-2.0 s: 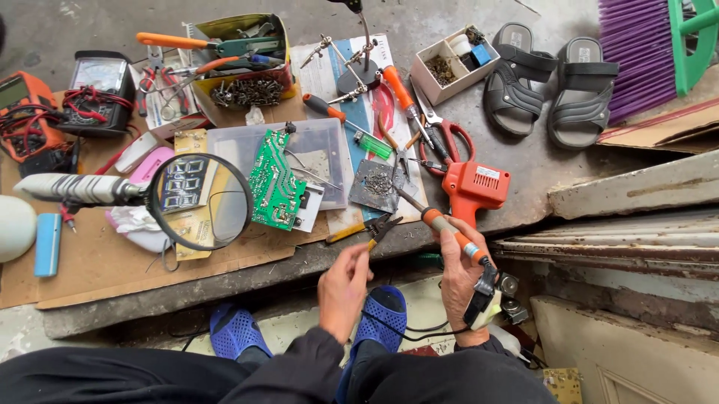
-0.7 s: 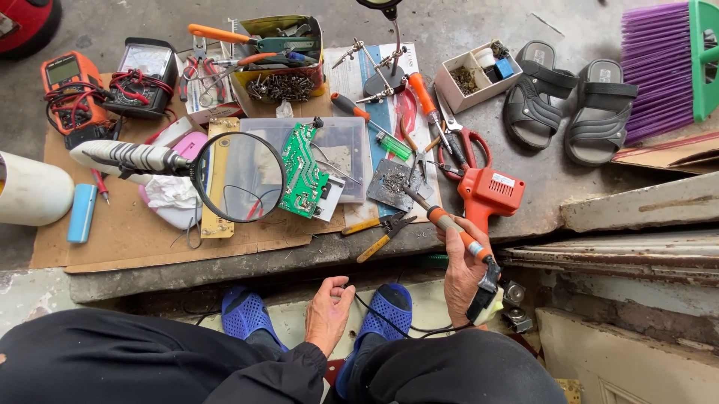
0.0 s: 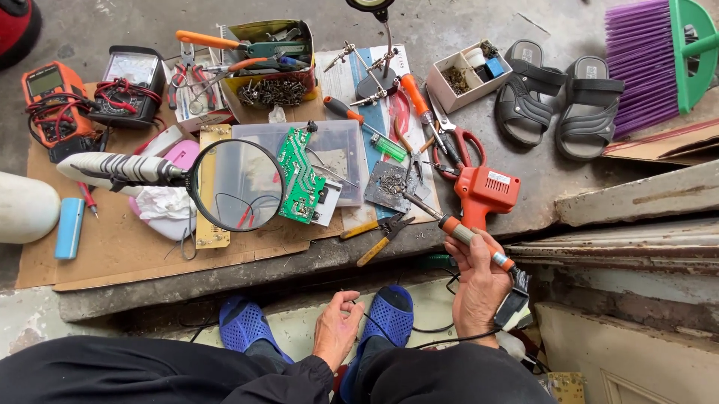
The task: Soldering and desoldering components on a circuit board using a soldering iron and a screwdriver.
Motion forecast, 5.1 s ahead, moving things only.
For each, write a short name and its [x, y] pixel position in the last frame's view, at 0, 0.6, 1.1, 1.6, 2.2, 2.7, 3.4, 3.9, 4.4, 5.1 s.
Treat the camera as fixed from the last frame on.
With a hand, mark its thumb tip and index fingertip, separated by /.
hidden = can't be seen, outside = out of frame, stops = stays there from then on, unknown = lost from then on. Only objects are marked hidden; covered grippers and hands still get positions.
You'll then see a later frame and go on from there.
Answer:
orange and gray soldering iron: [453, 227] [431, 256] [421, 272] [398, 219] [367, 284] [369, 281] stops
green utility knife: hidden [454, 257] [454, 257] [454, 257] [447, 259] [463, 295] [450, 263] [441, 259] stops
left hand: [360, 304]/[358, 298] [422, 264]/[433, 276] [420, 287]/[426, 286] [396, 235]/[400, 236] [363, 298]/[361, 301] [366, 290]/[359, 297] [366, 284]/[365, 288] [364, 285]/[363, 285] stops
right hand: [476, 239]/[473, 231] [418, 345]/[422, 277] [406, 345]/[410, 297] [394, 268]/[386, 254] [431, 257]/[432, 262] [448, 302]/[446, 290] [443, 260]/[438, 267] [432, 257]/[435, 254] stops

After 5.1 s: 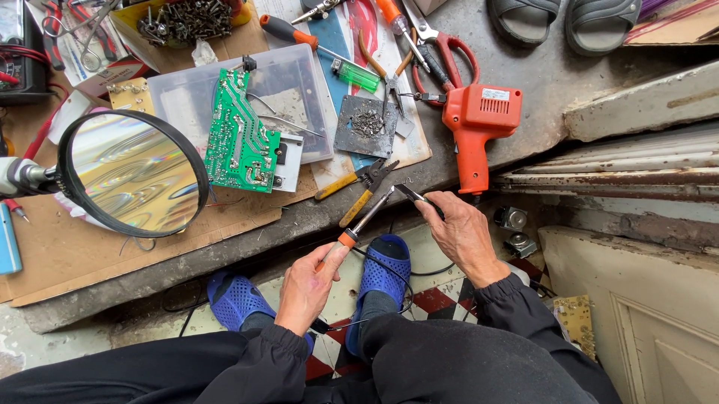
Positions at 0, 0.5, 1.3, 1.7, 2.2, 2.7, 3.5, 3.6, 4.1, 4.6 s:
right hand: [417, 202]/[422, 201] [418, 202]/[422, 202] [417, 203]/[420, 213] [417, 201]/[420, 215] [416, 200]/[419, 215] [417, 202]/[420, 215] [415, 199]/[421, 214] [414, 199]/[420, 217] [414, 200]/[419, 210] [413, 201]/[413, 202]

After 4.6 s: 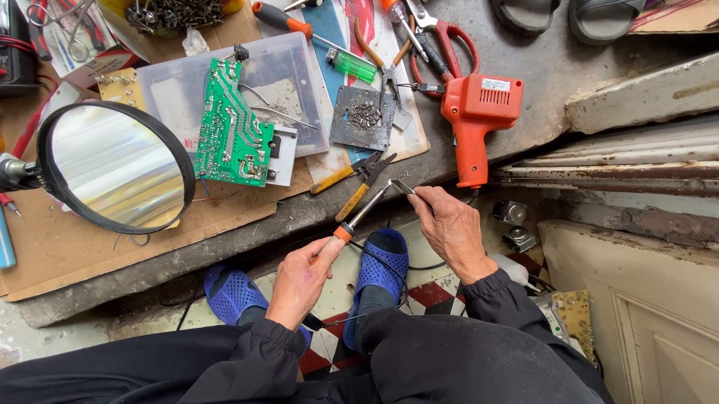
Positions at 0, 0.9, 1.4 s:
orange and gray soldering iron: [343, 233] [315, 233] [299, 235]
green utility knife: [422, 202] [424, 196] [370, 171]
left hand: [340, 244]/[336, 241] [306, 251]/[324, 259] [287, 261]/[310, 252]
right hand: [411, 196]/[411, 196] [422, 167]/[423, 156] [360, 173]/[363, 163]

